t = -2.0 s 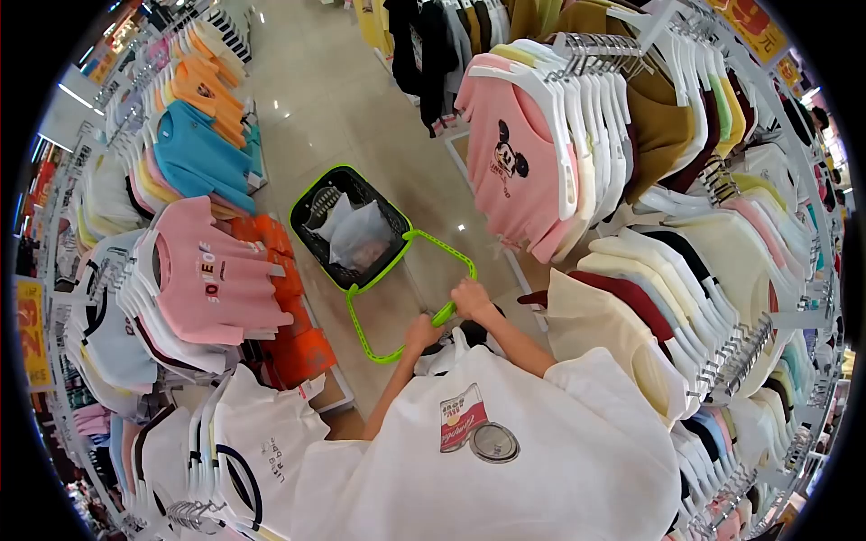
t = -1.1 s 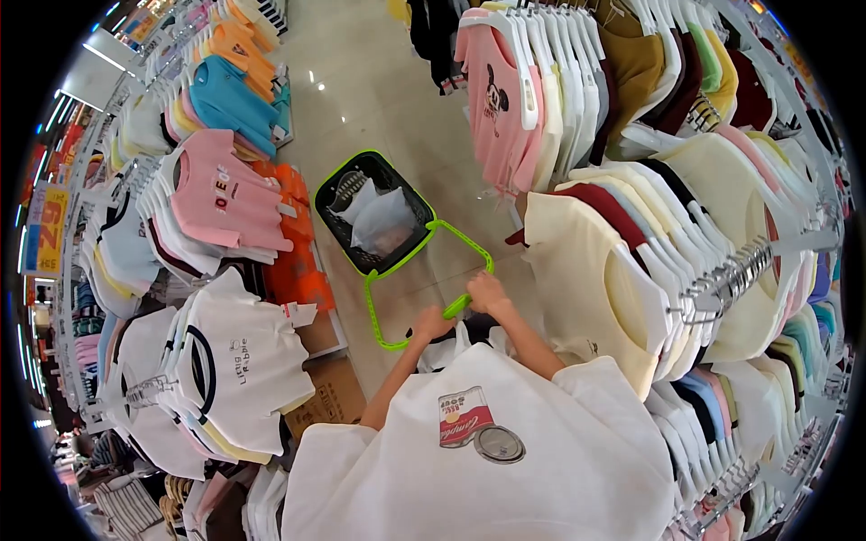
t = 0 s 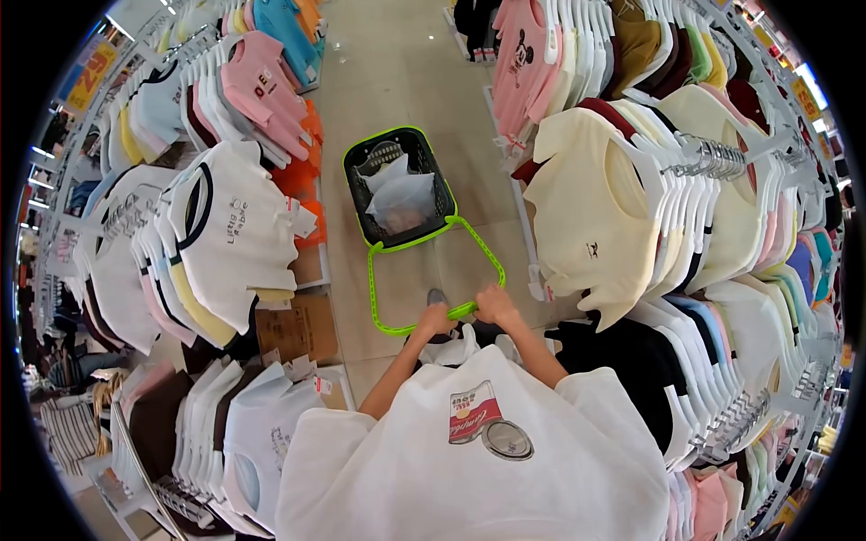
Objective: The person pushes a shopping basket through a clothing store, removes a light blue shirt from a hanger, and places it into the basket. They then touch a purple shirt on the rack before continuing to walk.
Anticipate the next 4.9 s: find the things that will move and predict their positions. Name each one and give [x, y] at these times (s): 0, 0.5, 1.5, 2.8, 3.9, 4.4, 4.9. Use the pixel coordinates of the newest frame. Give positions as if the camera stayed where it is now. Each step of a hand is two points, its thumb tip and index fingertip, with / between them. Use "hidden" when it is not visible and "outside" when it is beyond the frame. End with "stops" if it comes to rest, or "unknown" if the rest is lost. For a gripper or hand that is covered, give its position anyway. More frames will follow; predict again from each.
black shopping basket with green handle: [399, 191] [412, 234] [416, 327] [422, 413] [461, 478] [475, 509] [467, 528]
left hand: [455, 323]/[446, 316] [456, 368]/[447, 361] [466, 435]/[454, 428] [466, 497]/[457, 492] [492, 532]/[484, 528] outside outside
right hand: [478, 311]/[485, 304] [478, 359]/[480, 348] [490, 420]/[493, 414] [489, 491]/[492, 485] [513, 523]/[515, 518] [522, 540]/[524, 536] outside

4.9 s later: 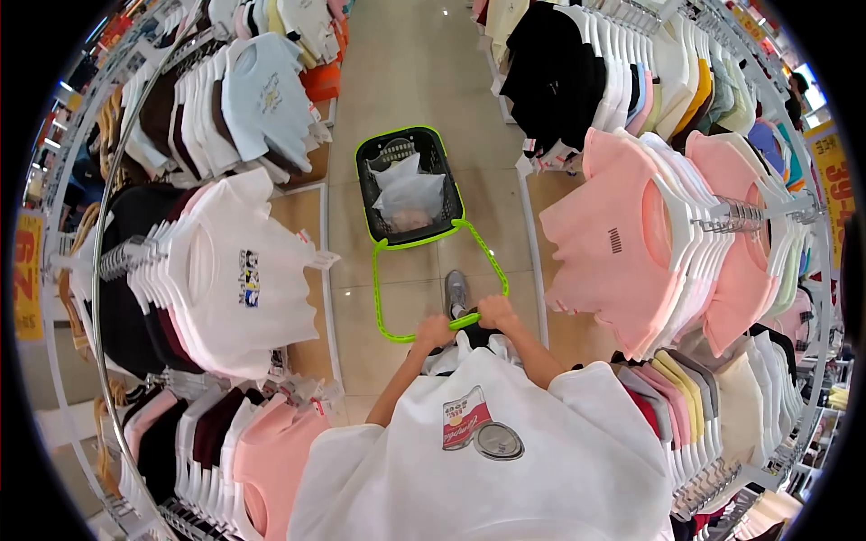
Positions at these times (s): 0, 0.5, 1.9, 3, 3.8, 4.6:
black shopping basket with green handle: [409, 189] [411, 221] [438, 320] [421, 341] [412, 346] [401, 282]
left hand: [456, 329]/[446, 327] [455, 363]/[445, 360] [467, 442]/[454, 434] [449, 459]/[441, 452] [432, 457]/[431, 453] [397, 417]/[396, 410]
right hand: [484, 320]/[487, 312] [483, 351]/[486, 344] [491, 430]/[494, 424] [475, 454]/[474, 445] [456, 457]/[464, 445] [429, 415]/[433, 409]

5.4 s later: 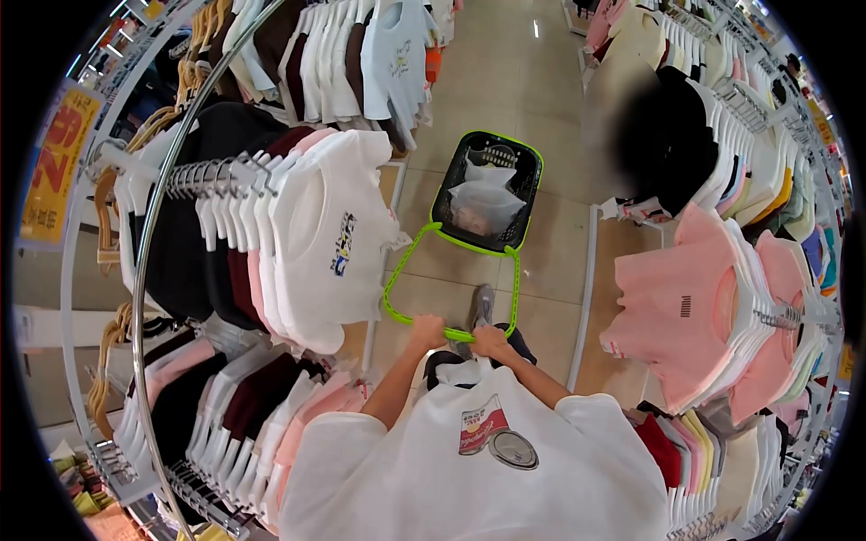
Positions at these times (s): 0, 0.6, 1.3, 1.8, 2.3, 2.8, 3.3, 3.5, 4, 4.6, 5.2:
black shopping basket with green handle: [487, 193] [508, 129] [523, 70] [530, 40] [541, 22] [546, 9] outside outside outside outside outside
left hand: [439, 336]/[440, 332] [452, 251]/[452, 246] [494, 156]/[492, 157] [504, 107]/[499, 107] [522, 73]/[517, 74] [536, 51]/[532, 52] [538, 25]/[535, 27] [536, 18]/[532, 19] [534, 8]/[531, 9] outside outside
right hand: [471, 345]/[477, 339] [481, 260]/[484, 260] [521, 172]/[524, 176] [544, 115]/[545, 116] [555, 82]/[558, 83] [564, 61]/[568, 63] [565, 33]/[567, 35] [562, 24]/[563, 26] [557, 11]/[558, 13] outside/[555, 1] outside

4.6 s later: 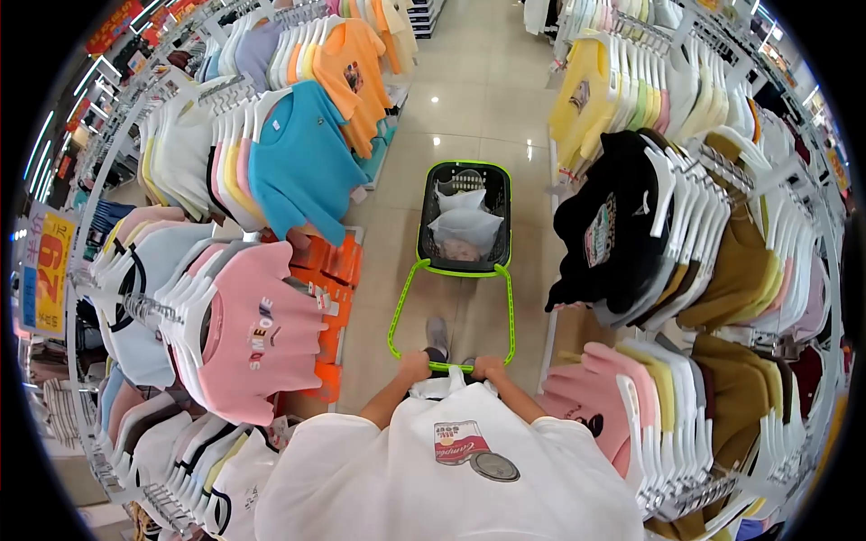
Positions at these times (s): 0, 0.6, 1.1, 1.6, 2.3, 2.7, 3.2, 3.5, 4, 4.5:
black shopping basket with green handle: [464, 220] [453, 132] [455, 96] [466, 62] [468, 35] [466, 23] [472, 16] [479, 10] [479, 4] outside
left hand: [426, 370]/[422, 366] [420, 247]/[418, 246] [417, 194]/[414, 193] [435, 131]/[432, 130] [457, 87]/[455, 88] [458, 69]/[456, 70] [464, 55]/[461, 56] [470, 42]/[468, 42] [472, 33]/[470, 34] [465, 15]/[465, 15]
right hand: [475, 373]/[479, 369] [467, 255]/[473, 253] [455, 196]/[462, 196] [469, 133]/[473, 136] [490, 86]/[495, 87] [485, 63]/[490, 65] [489, 54]/[494, 56] [497, 47]/[500, 50] [497, 36]/[500, 39] [489, 19]/[492, 21]

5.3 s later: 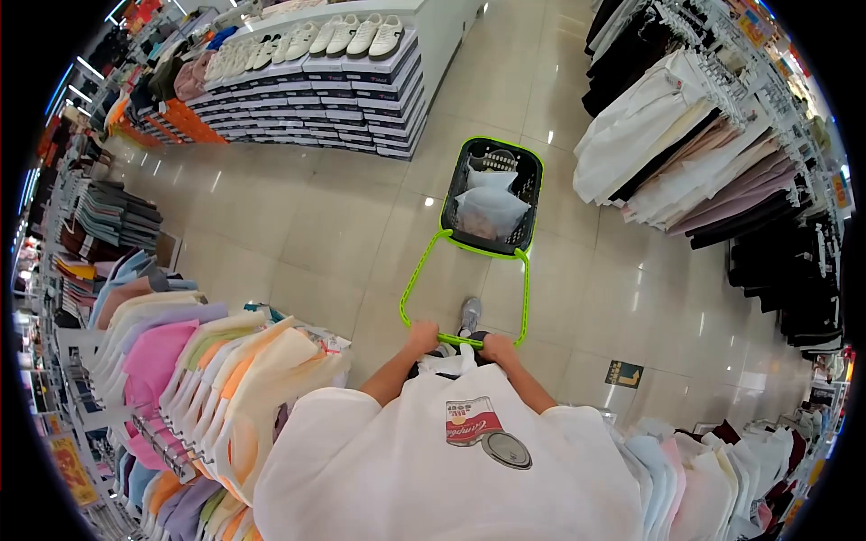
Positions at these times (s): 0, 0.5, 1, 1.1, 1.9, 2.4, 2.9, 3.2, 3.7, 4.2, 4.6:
black shopping basket with green handle: [491, 199] [512, 172] [505, 175] [501, 179] [440, 254] [449, 260] [459, 247] [442, 240] [404, 226] [383, 204] [394, 164]
left hand: [434, 338]/[431, 335] [450, 307]/[447, 301] [438, 303]/[431, 278] [433, 304]/[417, 283] [409, 343]/[414, 343] [414, 355]/[419, 353] [403, 335]/[406, 335] [378, 320]/[383, 322] [347, 285]/[350, 287] [321, 251]/[326, 254] [327, 202]/[327, 210]
right hand: [480, 350]/[488, 346] [492, 320]/[496, 315] [478, 321]/[486, 318] [475, 322]/[484, 318] [421, 358]/[432, 357] [417, 368]/[417, 363] [400, 348]/[401, 346] [378, 331]/[379, 332] [348, 295]/[349, 295] [325, 272]/[332, 280] [328, 237]/[336, 240]

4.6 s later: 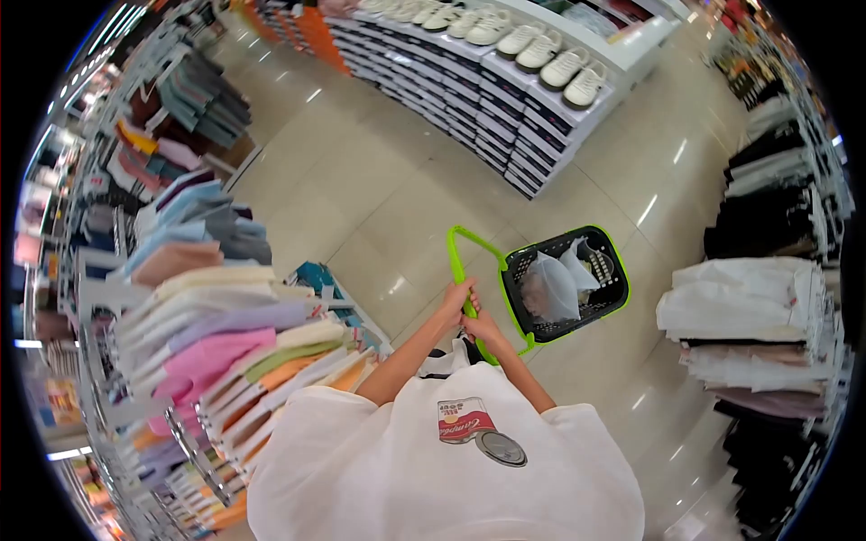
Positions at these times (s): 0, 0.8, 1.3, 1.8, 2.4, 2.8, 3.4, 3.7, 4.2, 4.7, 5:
black shopping basket with green handle: [563, 284] [611, 271] [608, 258] [600, 254] [547, 254] [503, 234] [454, 176] [427, 154] [385, 129] [359, 104] [352, 90]
left hand: [476, 280]/[471, 288] [512, 271]/[521, 253] [520, 270]/[519, 261] [482, 280]/[485, 272] [418, 253]/[425, 249] [386, 211]/[396, 207] [362, 145]/[369, 145] [349, 129]/[355, 129] [325, 107]/[332, 107] [310, 90]/[316, 90] [302, 82]/[309, 82]
right hand: [459, 315]/[465, 322] [521, 308]/[525, 314] [531, 320]/[535, 322] [498, 330]/[502, 330] [425, 303]/[430, 308] [377, 252]/[382, 260] [346, 175]/[348, 184] [333, 153]/[337, 162] [314, 129]/[314, 136] [298, 109]/[300, 115] [292, 102]/[293, 107]

